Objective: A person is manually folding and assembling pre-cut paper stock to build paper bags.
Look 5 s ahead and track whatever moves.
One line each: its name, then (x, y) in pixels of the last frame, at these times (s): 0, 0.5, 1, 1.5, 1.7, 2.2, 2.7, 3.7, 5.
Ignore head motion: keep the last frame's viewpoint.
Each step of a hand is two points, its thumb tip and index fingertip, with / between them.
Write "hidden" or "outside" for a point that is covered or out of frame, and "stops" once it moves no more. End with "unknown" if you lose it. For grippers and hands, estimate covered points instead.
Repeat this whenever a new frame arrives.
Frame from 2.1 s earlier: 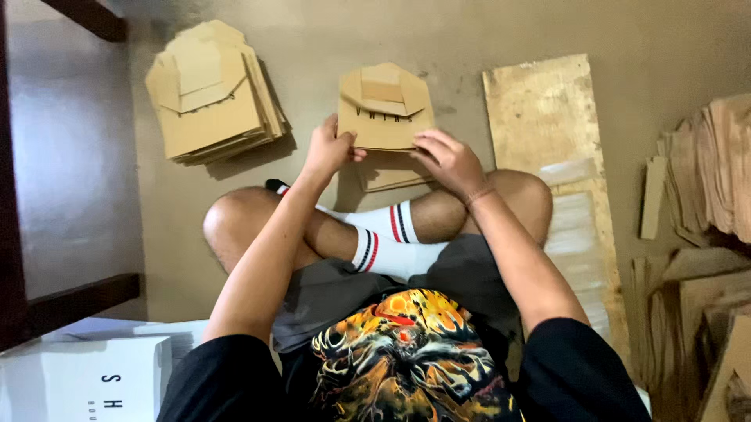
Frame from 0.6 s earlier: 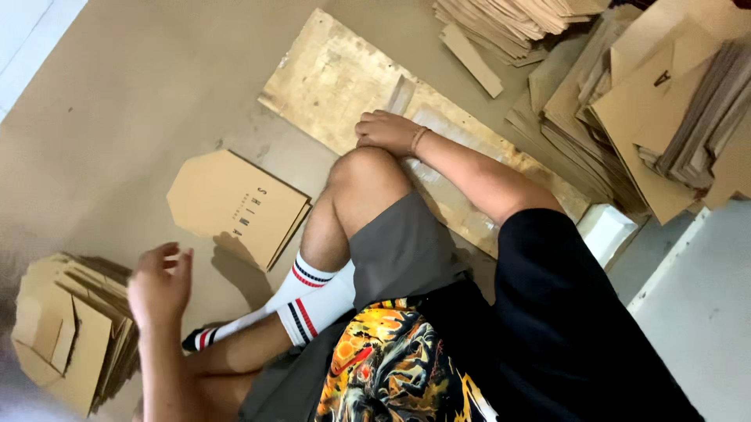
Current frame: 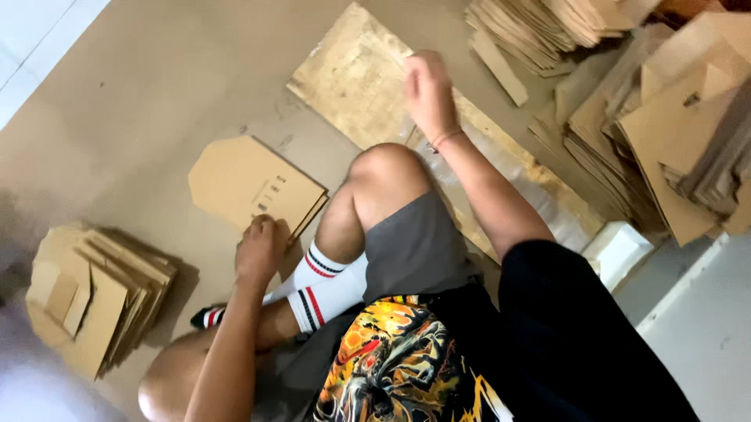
brown paper bag: (255, 190) (226, 182) (241, 174) (241, 177) (240, 179) (211, 183) (201, 196) (243, 185) (211, 180)
glued cardboard strip: (405, 59) (274, 192) hidden hidden hidden hidden hidden hidden hidden
glued cardboard strip: hidden (402, 109) (402, 109) (402, 109) (402, 109) (402, 109) (402, 109) (423, 90) (250, 176)
left hand: (288, 241)/(265, 217) (250, 221)/(248, 210) (248, 238)/(249, 228) (280, 235)/(278, 223) (279, 231)/(271, 222) (230, 226)/(231, 224) (220, 226)/(203, 213) (286, 238)/(266, 212) (239, 221)/(225, 204)
right hand: (407, 66)/(407, 68) (321, 180)/(303, 159) (309, 196)/(316, 193) (287, 200)/(294, 200) (290, 203)/(298, 205) (245, 218)/(241, 212) (245, 193)/(217, 182) (390, 133)/(391, 143) (309, 156)/(292, 143)

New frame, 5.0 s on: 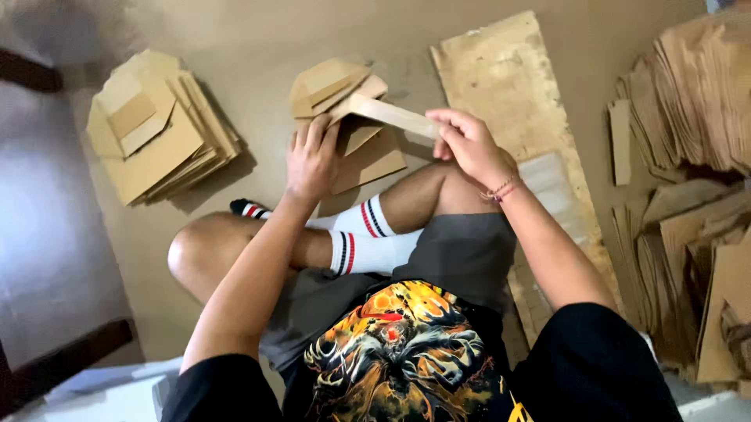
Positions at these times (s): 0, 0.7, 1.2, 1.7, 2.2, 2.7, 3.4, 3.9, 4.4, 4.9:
brown paper bag: (338, 98) (338, 105) (347, 107) (347, 106) (344, 100) (342, 100) (338, 98) (186, 79) (145, 128) (145, 128)
glued cardboard strip: (393, 116) (380, 142) hidden hidden hidden hidden hidden hidden hidden hidden
left hand: (337, 148)/(338, 127) (344, 157)/(346, 135) (353, 154)/(359, 144) (368, 179)/(367, 177) (341, 150)/(341, 148) (341, 167)/(336, 152) (316, 117)/(286, 86) (171, 136)/(169, 122) (178, 129)/(148, 112) (340, 161)/(343, 143)
right hand: (442, 128)/(433, 108) (401, 150)/(397, 136) (379, 163)/(378, 158) (374, 152)/(379, 153) (376, 145)/(378, 150) (359, 163)/(372, 150) (380, 118)/(400, 78) (432, 112)/(424, 115) (499, 173)/(497, 180) (501, 187)/(499, 176)

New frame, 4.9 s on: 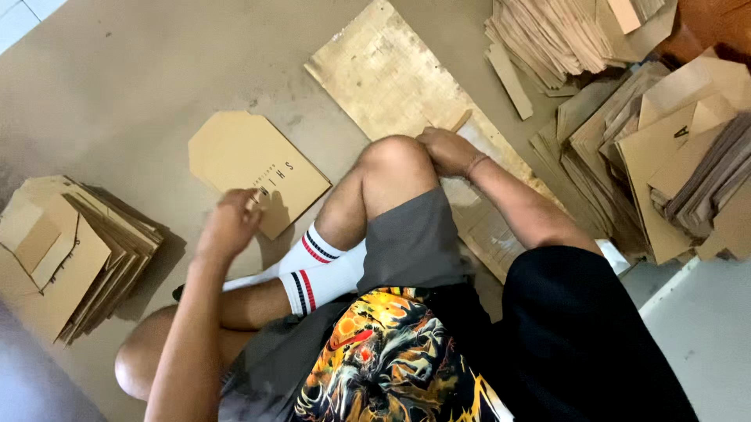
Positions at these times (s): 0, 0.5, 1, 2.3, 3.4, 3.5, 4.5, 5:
brown paper bag: (258, 171) (253, 159) (236, 157) (233, 151) (225, 134) (232, 140) (262, 151) (249, 153)
glued cardboard strip: (459, 123) (333, 88) (281, 189) hidden hidden hidden hidden hidden
glued cardboard strip: hidden hidden hidden hidden hidden hidden (447, 118) (313, 110)
left hand: (258, 206)/(254, 188) (264, 210)/(268, 199) (257, 193)/(254, 185) (266, 207)/(255, 201) (224, 189)/(182, 170) (254, 198)/(229, 174) (300, 212)/(278, 178) (274, 212)/(268, 199)
right hand: (423, 163)/(417, 154) (376, 105)/(379, 88) (288, 201)/(293, 195) (275, 213)/(267, 189) (263, 154)/(271, 156) (273, 170)/(283, 173) (425, 160)/(429, 159) (365, 123)/(355, 103)

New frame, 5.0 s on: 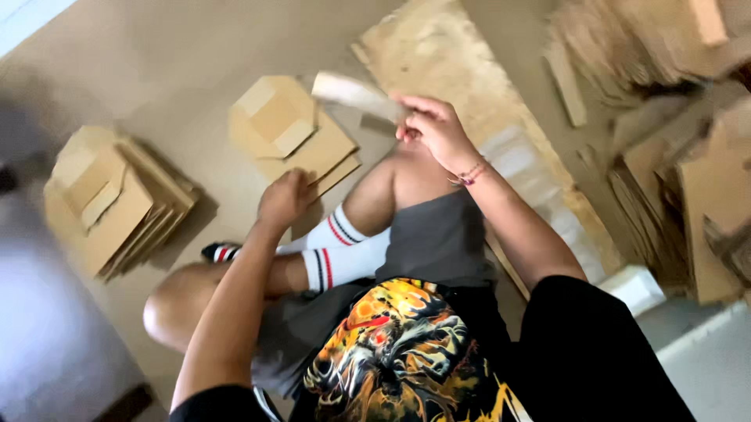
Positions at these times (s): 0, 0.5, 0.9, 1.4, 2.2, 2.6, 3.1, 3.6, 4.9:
brown paper bag: (289, 131) (276, 117) (284, 125) (288, 125) (271, 119) (264, 125) (78, 177) (98, 204) (98, 204)
glued cardboard strip: (359, 97) (332, 152) hidden hidden hidden hidden hidden hidden hidden
batch of glued cardboard strips: (507, 158) (507, 158) (507, 158) (507, 158) (507, 158) (507, 158) (507, 158) (498, 154) (459, 106)
left hand: (306, 193)/(301, 179) (293, 171)/(290, 164) (293, 170)/(293, 166) (312, 187)/(311, 181) (271, 168)/(272, 171) (262, 161)/(212, 130) (76, 232)/(49, 214) (114, 224)/(82, 220) (251, 211)/(244, 196)
right hand: (409, 116)/(403, 95) (363, 157)/(350, 134) (315, 179)/(321, 169) (318, 166)/(327, 166) (303, 159)/(302, 153) (318, 134)/(296, 111) (319, 132)/(323, 134) (472, 163)/(526, 126) (467, 130)/(502, 109)

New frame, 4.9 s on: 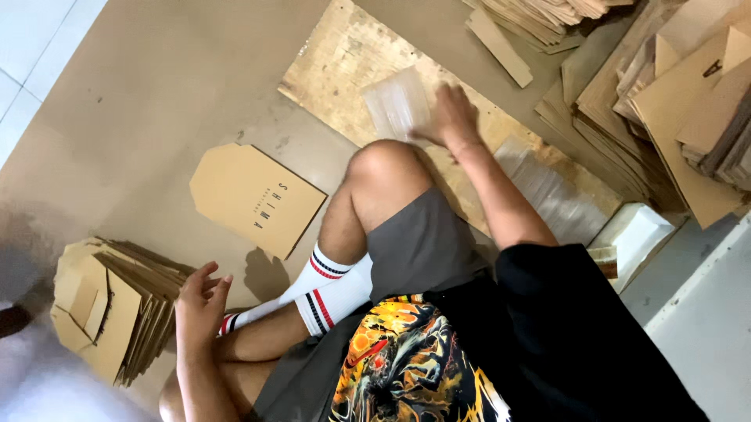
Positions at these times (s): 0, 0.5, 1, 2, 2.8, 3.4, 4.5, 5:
brown paper bag: (256, 199) (256, 199) (256, 199) (237, 185) (251, 185) (235, 190) (245, 178) (251, 184)
batch of glued cardboard strips: (397, 105) (347, 78) stops
glued cardboard strip: hidden (393, 76) (363, 61) (266, 219) hidden hidden hidden hidden
left hand: (226, 277)/(216, 265) (232, 272)/(219, 258) (263, 247)/(250, 231) (247, 230)/(243, 220) (283, 246)/(281, 242) (245, 245)/(240, 233) (283, 241)/(260, 215) (271, 245)/(261, 224)
right hand: (410, 127)/(437, 95) (401, 118)/(414, 99) (389, 95)/(393, 95) (276, 230)/(285, 221) (286, 223)/(298, 217) (246, 209)/(221, 202) (363, 90)/(367, 81) (379, 97)/(380, 93)

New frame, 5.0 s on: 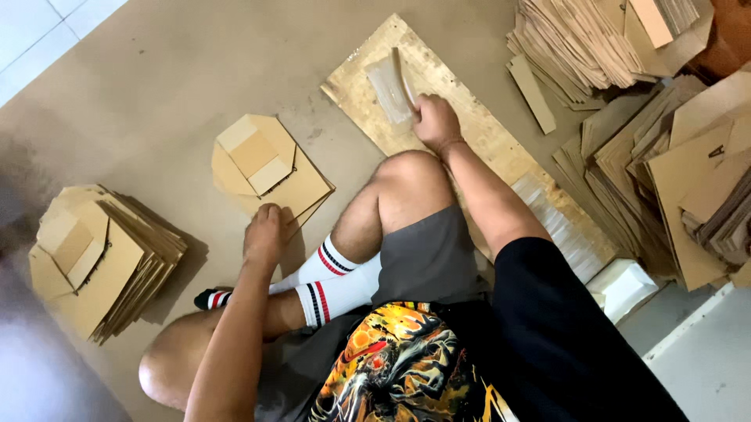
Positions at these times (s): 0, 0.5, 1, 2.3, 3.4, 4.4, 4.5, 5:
brown paper bag: (270, 171) (258, 167) (265, 170) (262, 170) (217, 166) (76, 273) stops
brown paper bag: (280, 208) (280, 208) (280, 208) (280, 208) (280, 208) (280, 208) (280, 208) (260, 174)
glued cardboard strip: (404, 80) (310, 140) hidden hidden hidden hidden hidden hidden
glued cardboard strip: hidden hidden hidden hidden hidden (407, 85) (403, 86) (320, 102)
left hand: (282, 233)/(276, 211) (269, 207)/(265, 199) (282, 216)/(283, 207) (283, 226)/(271, 219) (199, 230)/(163, 210) (226, 228)/(211, 212) (261, 227)/(247, 205) (275, 223)/(275, 219)
right hand: (419, 117)/(421, 113) (362, 142)/(348, 132) (299, 211)/(301, 204) (292, 220)/(301, 204) (290, 199)/(272, 185) (419, 123)/(418, 114) (419, 122)/(416, 113) (364, 127)/(359, 112)

